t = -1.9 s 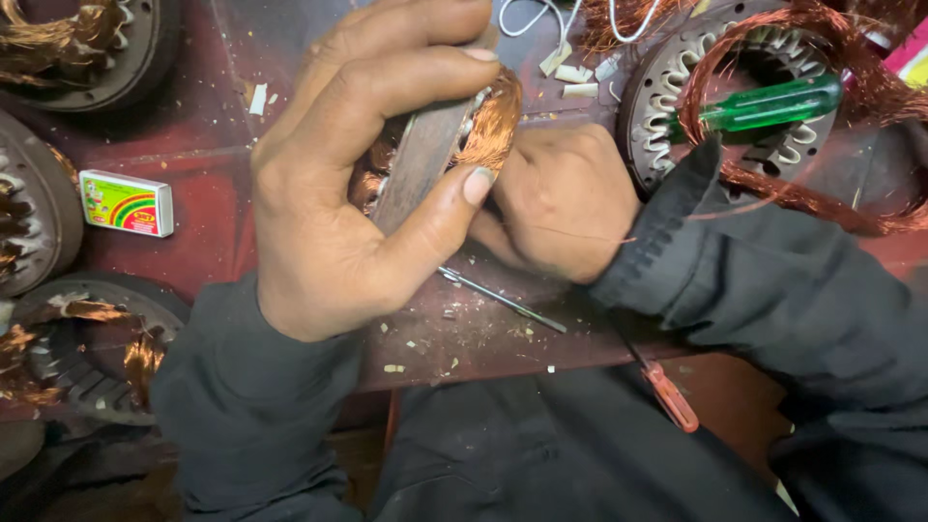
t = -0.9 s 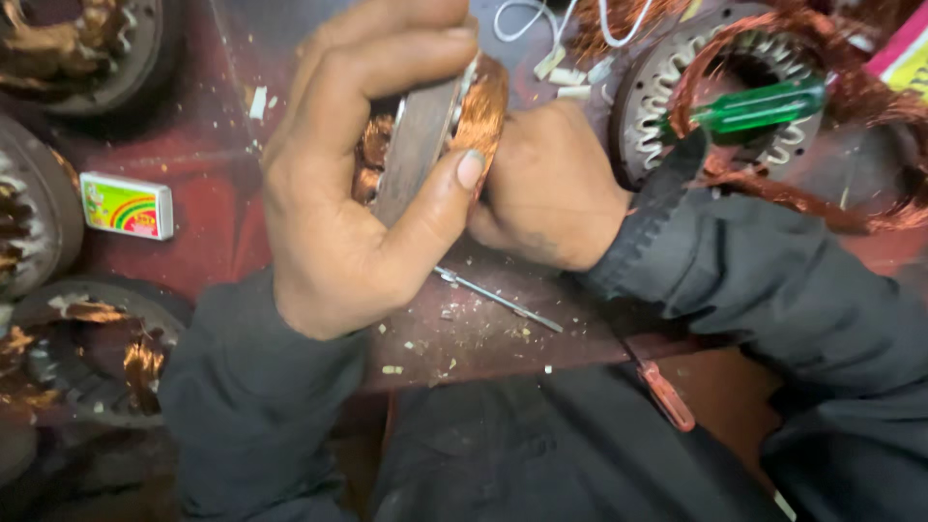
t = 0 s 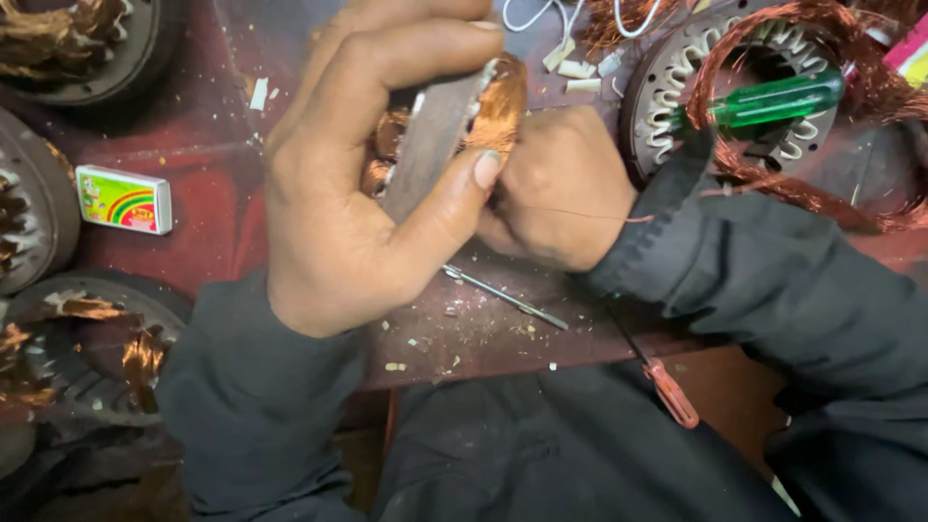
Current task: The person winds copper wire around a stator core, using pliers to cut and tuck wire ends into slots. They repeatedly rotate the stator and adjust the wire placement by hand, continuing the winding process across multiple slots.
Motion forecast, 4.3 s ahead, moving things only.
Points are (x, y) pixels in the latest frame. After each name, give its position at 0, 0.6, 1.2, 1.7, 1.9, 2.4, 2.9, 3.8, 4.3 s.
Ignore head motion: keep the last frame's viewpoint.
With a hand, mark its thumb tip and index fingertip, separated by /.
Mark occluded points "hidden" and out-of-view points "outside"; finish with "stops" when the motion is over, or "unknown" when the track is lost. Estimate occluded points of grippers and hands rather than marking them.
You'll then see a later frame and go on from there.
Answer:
stator core with copper windings: (439, 139) (411, 129) (420, 132) (435, 130) (437, 136) (450, 136) (436, 137) stops
left hand: (466, 151)/(461, 64) (445, 146)/(437, 45) (458, 154)/(445, 47) (471, 164)/(467, 54) (476, 163)/(467, 62) (478, 169)/(470, 69) (471, 163)/(467, 55) (468, 168)/(464, 63) (468, 173)/(458, 69)
right hand: (462, 205)/(481, 177) (473, 198)/(463, 156) (459, 180)/(459, 127) (482, 194)/(490, 155) (466, 180)/(455, 137) (516, 193)/(532, 173) (483, 183)/(478, 129) (496, 204)/(506, 164) (491, 189)/(486, 152)

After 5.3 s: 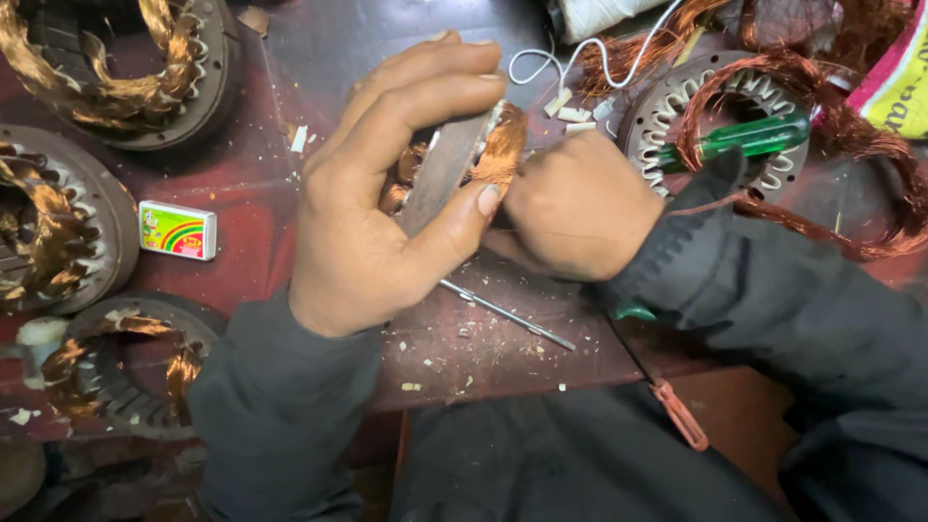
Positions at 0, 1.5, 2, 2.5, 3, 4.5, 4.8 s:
left hand: (484, 189)/(482, 101) (469, 184)/(465, 100) (471, 195)/(468, 115) stops
right hand: (486, 232)/(510, 197) (483, 177)/(500, 142) (515, 252)/(500, 227) (513, 253)/(524, 229) (522, 235)/(518, 216) (500, 241)/(510, 220) (481, 241)/(498, 220)

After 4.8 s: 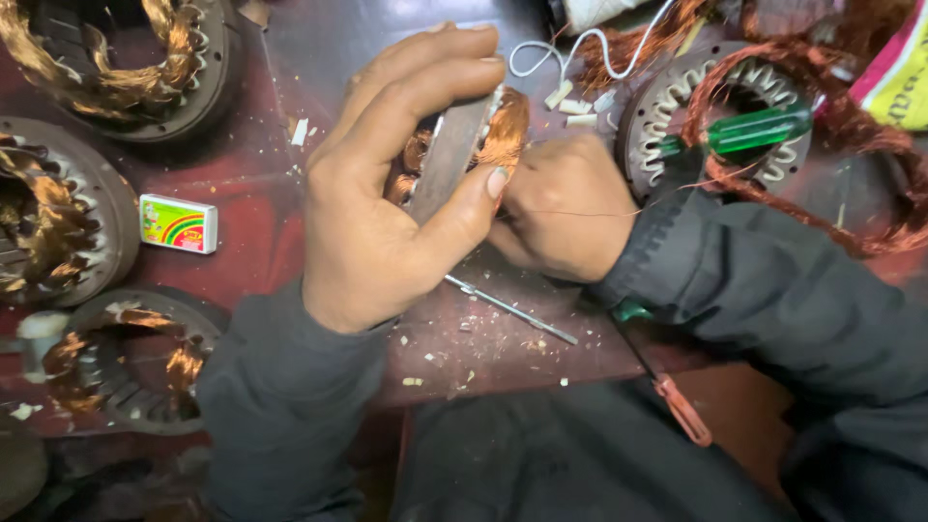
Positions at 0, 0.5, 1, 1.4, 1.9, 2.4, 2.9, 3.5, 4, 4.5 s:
stator core with copper windings: (457, 154) (452, 144) (452, 142) (461, 141) (469, 150) (450, 134) (449, 125) (448, 137) (458, 142) (466, 117)
left hand: (489, 170)/(483, 80) (476, 164)/(464, 79) (485, 163)/(474, 71) (494, 161)/(479, 72) (503, 170)/(496, 74) (477, 144)/(454, 59) (471, 139)/(452, 51) (477, 150)/(459, 62) (482, 162)/(471, 73) (472, 149)/(438, 50)
right hand: (485, 220)/(504, 197) (486, 188)/(503, 176) (480, 201)/(486, 180) (503, 187)/(502, 162) (492, 184)/(484, 158) (536, 226)/(499, 194) (551, 215)/(502, 179) (540, 200)/(521, 166) (533, 212)/(519, 185) (527, 188)/(519, 153)

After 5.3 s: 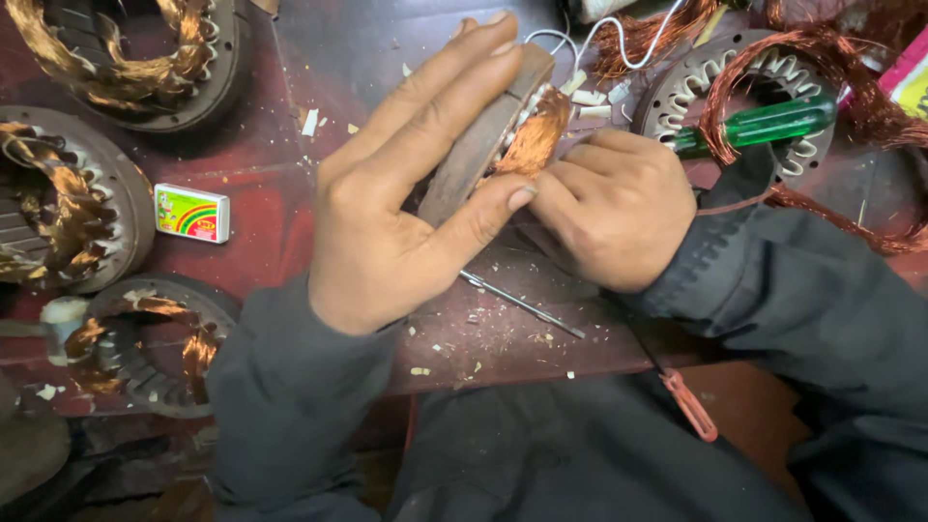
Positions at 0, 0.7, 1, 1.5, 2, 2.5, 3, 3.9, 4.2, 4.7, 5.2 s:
stator core with copper windings: (493, 142) (491, 142) (483, 143) (464, 132) (481, 129) (470, 128) (472, 123) (468, 126) (498, 143) (491, 140) (472, 217)
left hand: (524, 179)/(499, 67) (518, 189)/(498, 72) (506, 185)/(479, 67) (492, 164)/(451, 40) (510, 172)/(474, 56) (498, 161)/(459, 44) (498, 168)/(454, 47) (494, 153)/(453, 38) (530, 185)/(464, 54) (512, 179)/(404, 42) (390, 206)/(378, 127)
right hand: (537, 206)/(549, 193) (542, 205)/(538, 191) (537, 201)/(529, 184) (529, 196)/(523, 171) (511, 202)/(537, 190) (506, 177)/(527, 165) (523, 155)/(537, 138) (501, 202)/(521, 126) (513, 221)/(530, 181) (565, 220)/(532, 190) (529, 264)/(511, 238)

